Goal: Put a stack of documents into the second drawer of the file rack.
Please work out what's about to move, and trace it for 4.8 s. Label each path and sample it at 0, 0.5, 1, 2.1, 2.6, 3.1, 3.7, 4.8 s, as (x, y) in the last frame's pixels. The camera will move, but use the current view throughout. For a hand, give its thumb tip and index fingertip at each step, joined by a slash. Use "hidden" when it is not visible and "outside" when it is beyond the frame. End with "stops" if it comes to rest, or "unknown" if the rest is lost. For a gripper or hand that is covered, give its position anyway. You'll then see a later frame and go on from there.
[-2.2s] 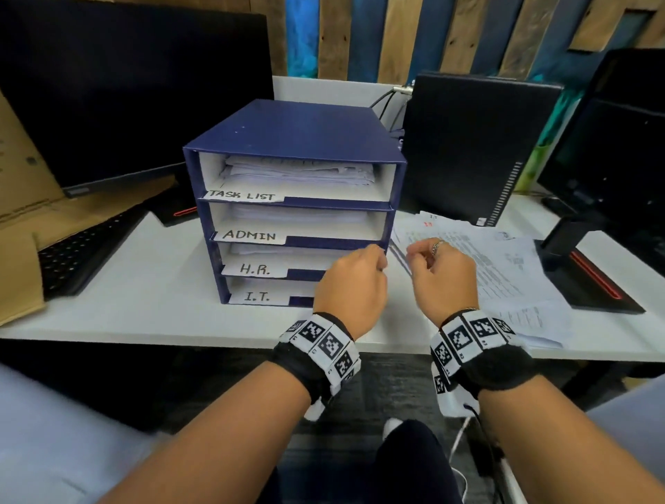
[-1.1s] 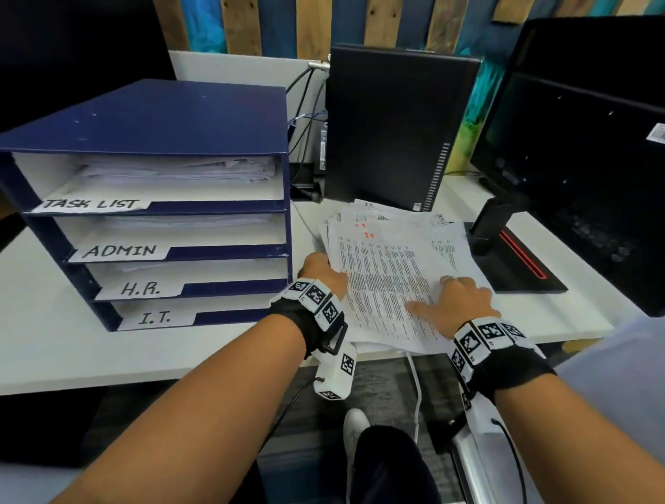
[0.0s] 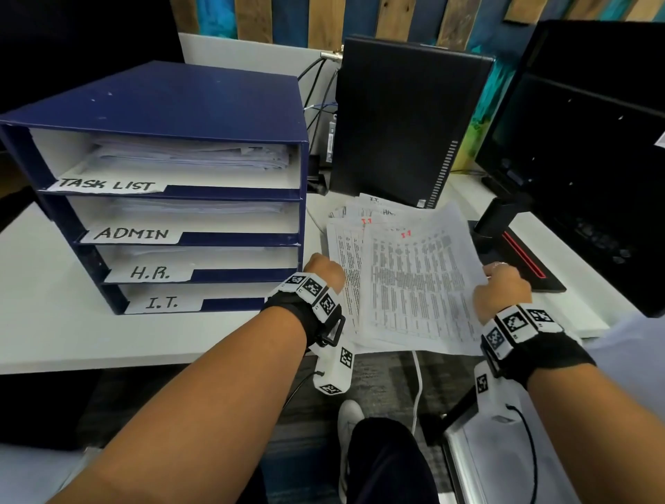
printed sheets marked I.T. in red: (414, 281) (399, 290) (406, 313) (176, 384) (181, 318) (195, 297) (196, 297) hidden
left hand: (328, 263)/(326, 269) (346, 267)/(341, 263) (346, 271)/(349, 272) (120, 328)/(119, 361) (132, 332)/(134, 331) (138, 333)/(142, 317) (135, 295)/(133, 292) (188, 307)/(205, 299)
right hand: (489, 293)/(482, 275) (447, 292)/(460, 282) (476, 267)/(475, 270) (266, 364)/(269, 375) (272, 313)/(272, 331) (291, 318)/(292, 321) (274, 292)/(274, 295) (225, 309)/(240, 306)

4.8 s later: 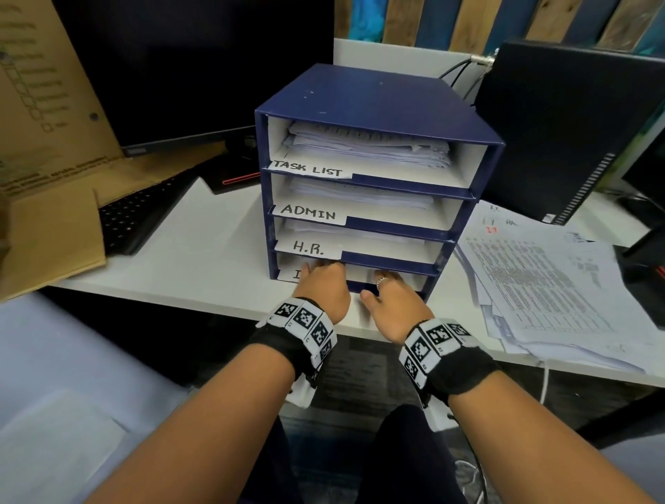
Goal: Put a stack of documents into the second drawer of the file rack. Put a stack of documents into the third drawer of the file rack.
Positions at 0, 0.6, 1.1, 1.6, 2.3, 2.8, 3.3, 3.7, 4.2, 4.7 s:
printed sheets marked I.T. in red: (530, 279) (530, 279) (514, 297) (512, 297) (509, 316) (374, 371) (345, 310) (345, 280) hidden hidden
left hand: (333, 282)/(343, 278) (446, 300)/(460, 309) (494, 278)/(475, 263) (471, 276)/(459, 262) (466, 285)/(470, 275) (320, 338)/(326, 356) (292, 278)/(286, 293) (289, 281)/(292, 278) (315, 268)/(316, 268) (329, 276)/(340, 272)
right hand: (363, 290)/(370, 290) (496, 284)/(492, 302) (548, 303)/(548, 313) (536, 320)/(564, 304) (593, 314)/(594, 298) (430, 362)/(422, 348) (402, 340)/(392, 336) (403, 287)/(402, 294) (392, 285)/(395, 279) (390, 289)/(394, 280)

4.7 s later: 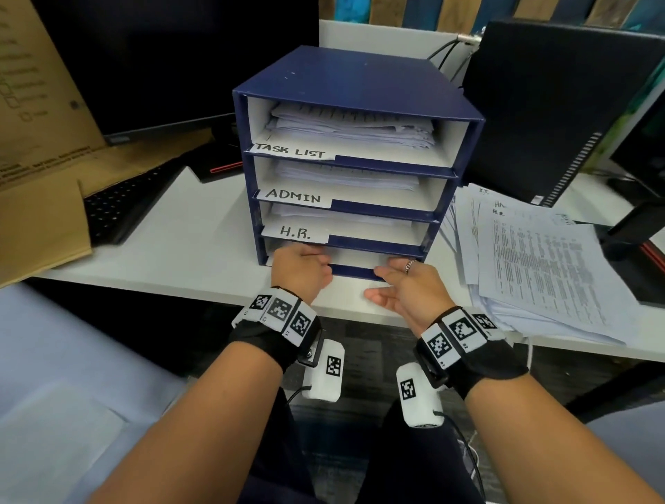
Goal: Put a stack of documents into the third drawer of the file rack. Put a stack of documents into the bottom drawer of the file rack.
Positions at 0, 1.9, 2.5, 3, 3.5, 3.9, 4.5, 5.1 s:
printed sheets marked H.R.: (542, 270) (512, 256) (522, 260) (549, 263) (563, 284) (546, 306) (418, 343) (343, 269)
left hand: (318, 261)/(327, 256) (463, 242)/(455, 238) (477, 256)/(462, 246) (497, 238)/(456, 236) (491, 229)/(484, 231) (483, 234)/(468, 264) (353, 277)/(359, 288) (273, 233)/(269, 266)
right hand: (378, 272)/(382, 264) (542, 276)/(571, 270) (575, 267)/(590, 259) (625, 277)/(621, 268) (617, 288)/(635, 275) (599, 307)/(611, 283) (476, 319)/(476, 308) (409, 286)/(399, 282)

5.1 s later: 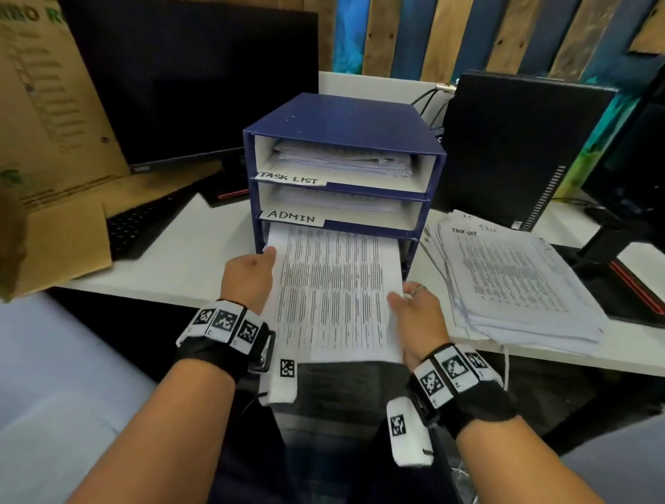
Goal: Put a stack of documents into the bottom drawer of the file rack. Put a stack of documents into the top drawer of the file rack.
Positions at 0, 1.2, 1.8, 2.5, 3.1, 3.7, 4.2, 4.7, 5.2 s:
printed sheets marked TASK LIST: (509, 277) (509, 277) (514, 270) (504, 292) (505, 288) (518, 305) (508, 303) (516, 315) (521, 310)
left hand: (272, 247)/(268, 275) (324, 255)/(330, 237) (459, 284)/(466, 273) (452, 273)/(450, 271) (452, 276)/(438, 266) (452, 275)/(441, 264) (439, 278)/(425, 274) (451, 293)/(438, 298) (476, 259)/(465, 253)
right hand: (391, 295)/(383, 292) (376, 255)/(380, 242) (495, 294)/(495, 303) (507, 304)/(556, 301) (540, 299)/(566, 290) (571, 315)/(583, 311) (576, 310)/(593, 307) (576, 333)/(581, 328) (582, 331)/(595, 317)

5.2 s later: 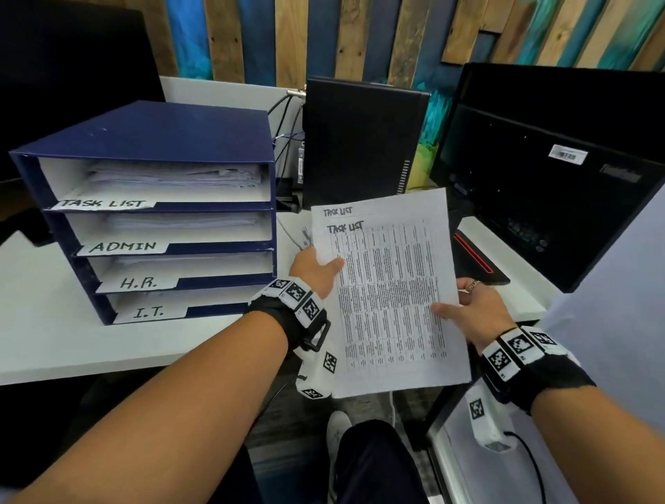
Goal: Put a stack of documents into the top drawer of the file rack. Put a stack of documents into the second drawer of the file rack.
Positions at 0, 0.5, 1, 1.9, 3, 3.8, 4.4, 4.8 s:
printed sheets marked TASK LIST: (387, 296) (357, 315) (239, 375) (144, 248) (132, 172) hidden hidden hidden
task sheets with circled 7: hidden hidden (386, 267) (386, 267) (386, 267) (386, 267) (359, 283) (367, 284)
left hand: (339, 257)/(333, 252) (297, 254)/(302, 276) (168, 311)/(176, 306) (76, 283)/(98, 274) (113, 182)/(132, 198) (212, 207)/(230, 219) (333, 281)/(322, 267) (320, 272)/(317, 273)
right hand: (430, 305)/(437, 291) (406, 290)/(405, 280) (305, 313)/(294, 315) (250, 230)/(235, 238) (216, 210)/(221, 193) (248, 213)/(239, 205) (371, 285)/(377, 288) (380, 290)/(405, 274)

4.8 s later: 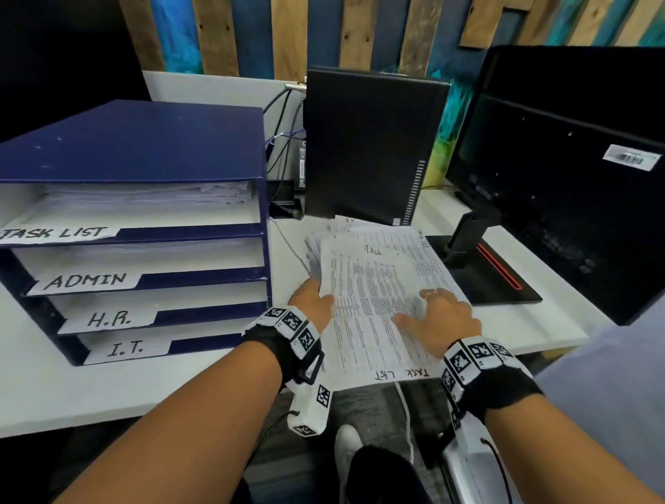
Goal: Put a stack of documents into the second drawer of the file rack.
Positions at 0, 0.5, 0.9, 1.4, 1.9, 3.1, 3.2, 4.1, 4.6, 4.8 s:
task sheets with circled 7: (378, 306) (376, 302) (371, 301) (370, 302) (382, 307) (299, 374) (262, 375) (156, 268) (128, 208) (117, 196)
left hand: (325, 294)/(321, 293) (314, 292)/(315, 294) (313, 292)/(316, 292) (310, 295)/(303, 289) (326, 289)/(305, 287) (208, 344)/(223, 343) (159, 343)/(180, 343) (22, 324)/(57, 339) outside outside
right hand: (393, 316)/(422, 294) (442, 300)/(462, 288) (445, 301)/(449, 298) (444, 314)/(444, 316) (427, 320)/(442, 300) (358, 357)/(353, 337) (332, 355)/(329, 340) (267, 271)/(246, 279) (220, 235)/(235, 221) (183, 208)/(224, 200)

